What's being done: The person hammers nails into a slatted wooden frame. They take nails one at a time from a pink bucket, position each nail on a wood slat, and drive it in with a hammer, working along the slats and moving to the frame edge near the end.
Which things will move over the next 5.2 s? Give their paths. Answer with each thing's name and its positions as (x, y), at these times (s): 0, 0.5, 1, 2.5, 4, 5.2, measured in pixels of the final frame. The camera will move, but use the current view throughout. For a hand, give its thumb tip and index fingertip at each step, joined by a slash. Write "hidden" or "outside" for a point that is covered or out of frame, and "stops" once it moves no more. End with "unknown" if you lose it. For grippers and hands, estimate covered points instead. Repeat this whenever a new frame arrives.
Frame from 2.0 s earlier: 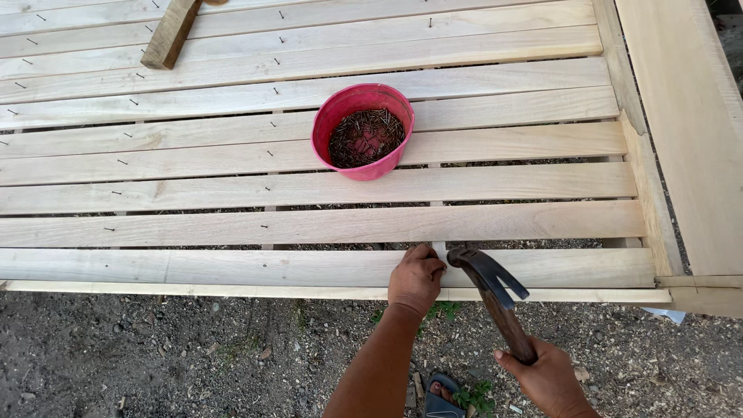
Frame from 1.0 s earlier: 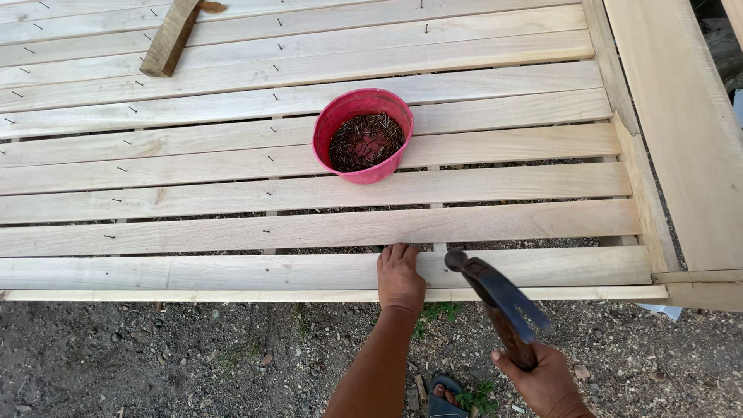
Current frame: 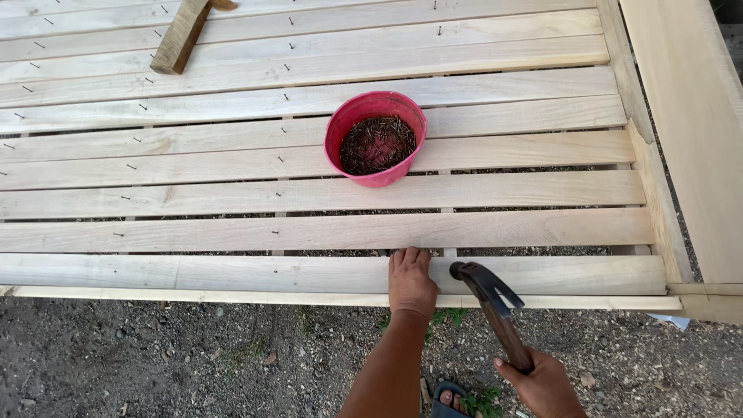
claw hammer with wooden handle: (495, 309) (500, 297) (499, 237) (500, 239) (492, 234) (492, 232)
small metal nail: hidden hidden hidden hidden (383, 175) (427, 224)
left hand: (425, 277)/(427, 256) (426, 280)/(430, 264) (382, 182)/(383, 176) (377, 196)/(371, 188) (383, 165)/(383, 161) (432, 222)/(431, 217)
right hand: (495, 360)/(505, 372) (493, 346)/(507, 360) (498, 285)/(515, 298) (499, 288)/(514, 302) (490, 283)/(505, 298) (490, 280)/(507, 294)

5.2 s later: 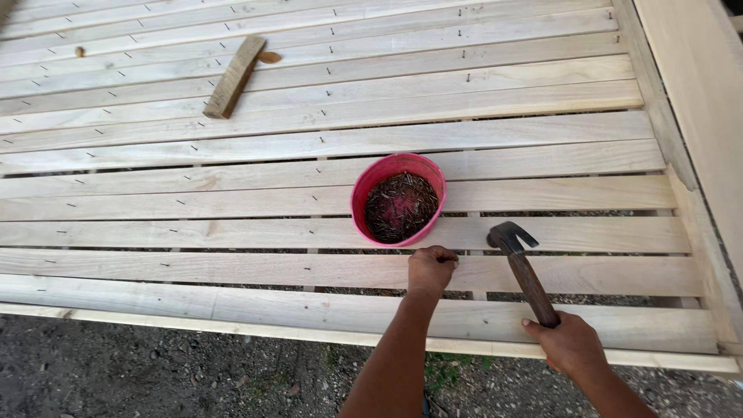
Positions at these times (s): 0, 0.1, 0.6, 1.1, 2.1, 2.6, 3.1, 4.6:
claw hammer with wooden handle: (522, 269) (523, 269) (527, 279) (526, 286) (517, 307) (520, 301) (525, 290) (536, 255)
small metal nail: (455, 260) (454, 265) (469, 268) (479, 269) stops
left hand: (459, 258)/(459, 253) (458, 262)/(457, 258) (469, 266)/(469, 261) (475, 263)/(475, 261) (476, 269)/(475, 267) (458, 270)/(461, 268) (458, 271)/(462, 268) (431, 217)/(419, 177)
right hand: (521, 321)/(540, 336) (524, 323)/(540, 336) (525, 335)/(546, 358) (523, 345)/(540, 366) (520, 365)/(534, 378) (524, 362)/(541, 370) (530, 354)/(546, 363) (525, 302)/(541, 320)

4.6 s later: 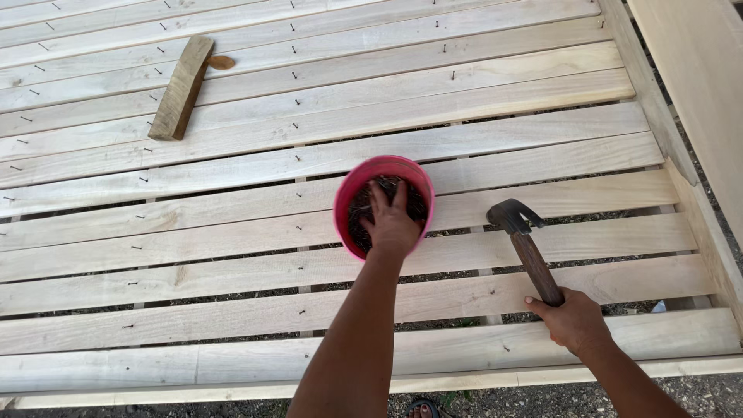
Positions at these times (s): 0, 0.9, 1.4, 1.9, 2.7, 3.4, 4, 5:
claw hammer with wooden handle: (529, 250) (533, 256) (523, 255) (513, 256) (513, 253) (516, 268) (518, 278) (531, 272)
small metal nail: hidden hidden hidden hidden (447, 208) (475, 244) stops
left hand: (421, 223)/(404, 182) (390, 203)/(394, 199) (379, 209)/(384, 200) (367, 228)/(372, 219) (433, 208)/(434, 204) (467, 244)/(467, 243) (471, 252)/(471, 249) (457, 252)/(460, 250)
right hand: (524, 300)/(540, 315) (527, 302)/(542, 308) (520, 304)/(535, 316) (513, 306)/(526, 320) (511, 304)/(526, 316) (521, 321)/(538, 332) (522, 331)/(538, 342) (526, 325)/(543, 341)

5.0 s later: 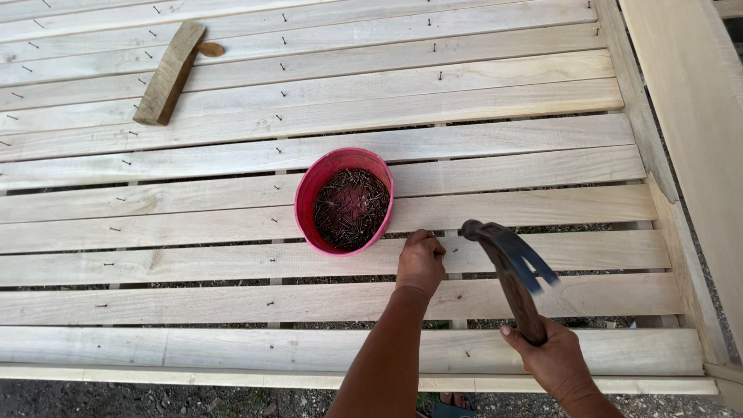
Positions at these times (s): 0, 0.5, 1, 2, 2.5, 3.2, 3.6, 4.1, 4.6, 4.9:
claw hammer with wooden handle: (512, 279) (510, 283) (502, 281) (502, 280) (500, 282) (511, 251) (505, 255) (504, 258) (499, 253) (486, 252)
small metal nail: hidden hidden hidden hidden (367, 192) (421, 161) (446, 212) stops
left hand: (439, 254)/(443, 252) (439, 255)/(444, 252) (440, 228)/(444, 227) (369, 217)/(371, 205) (366, 193)/(366, 188) (420, 167)/(420, 161) (444, 214)/(444, 210) (443, 215)/(444, 213) stops
right hand: (502, 331)/(518, 347) (501, 329)/(513, 335) (509, 332)/(526, 343) (506, 327)/(523, 337) (504, 327)/(520, 335) (507, 301)/(520, 315) (506, 303)/(519, 309) (504, 306)/(519, 318) (501, 301)/(517, 312) (489, 301)/(506, 309)

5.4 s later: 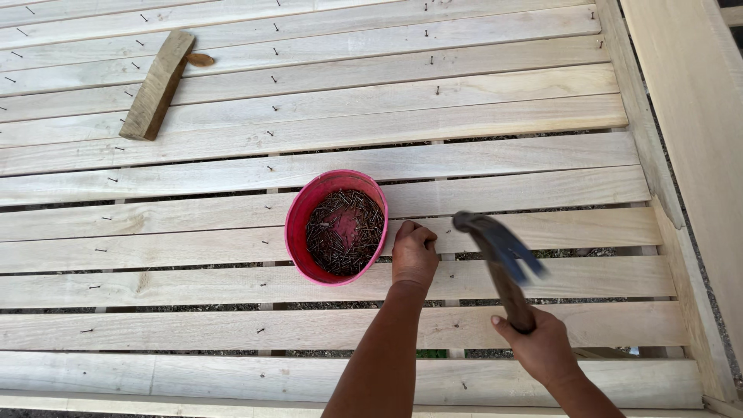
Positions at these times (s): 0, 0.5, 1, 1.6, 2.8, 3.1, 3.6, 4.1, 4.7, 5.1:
claw hammer with wooden handle: (502, 268) (486, 272) (490, 264) (515, 257) (500, 262) (502, 266) (503, 269) (509, 278) stops
pink bucket of nails: (337, 228) (337, 228) (337, 228) (337, 228) (337, 228) (337, 228) (344, 231) (332, 192) (339, 195) (339, 195)
left hand: (430, 242)/(434, 237) (430, 242)/(435, 236) (431, 243)/(436, 237) (431, 247)/(437, 237) (375, 226)/(377, 204) (373, 214)/(371, 207) (352, 198)/(350, 188) (355, 183)/(355, 176) (373, 214)/(359, 171) (350, 207)/(357, 204)
right hand: (491, 316)/(504, 331) (485, 322)/(503, 337) (488, 315)/(503, 328) (490, 312)/(503, 328) (493, 311)/(504, 323) (494, 313)/(507, 323) (496, 318)/(508, 334) (502, 323)/(513, 336) stops

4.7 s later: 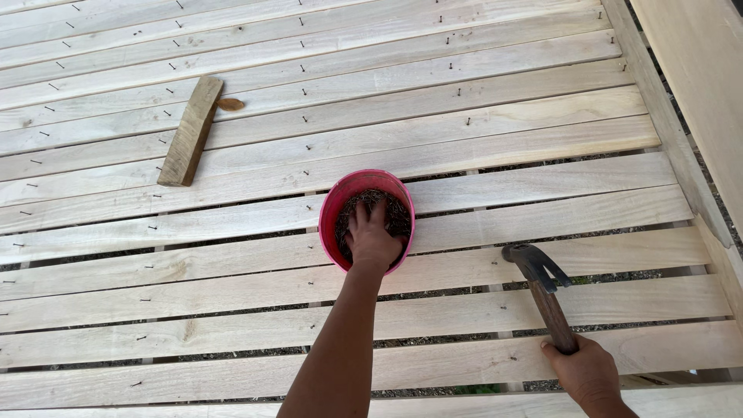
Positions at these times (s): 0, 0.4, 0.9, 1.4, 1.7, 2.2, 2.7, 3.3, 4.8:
claw hammer with wooden handle: (544, 296) (543, 297) (542, 295) (535, 268) (535, 262) (535, 263) (535, 262) (536, 262) (526, 245)
pink bucket of nails: (367, 223) (367, 223) (375, 230) (400, 245) stops
left hand: (402, 240)/(384, 198) (378, 234)/(384, 230) (402, 260)/(406, 236) (386, 252)/(389, 243) (380, 240)/(383, 237) (403, 245)/(399, 243) (394, 244)/(395, 234) (346, 242)/(333, 223) (392, 236)/(383, 224)
right hand: (542, 341)/(557, 355) (541, 343)/(555, 356) (539, 344)/(552, 354) (534, 317)/(553, 333) (534, 315)/(549, 330) (533, 313)/(548, 329) (533, 311)/(547, 328) (535, 314)/(549, 330) (526, 296)/(538, 308)

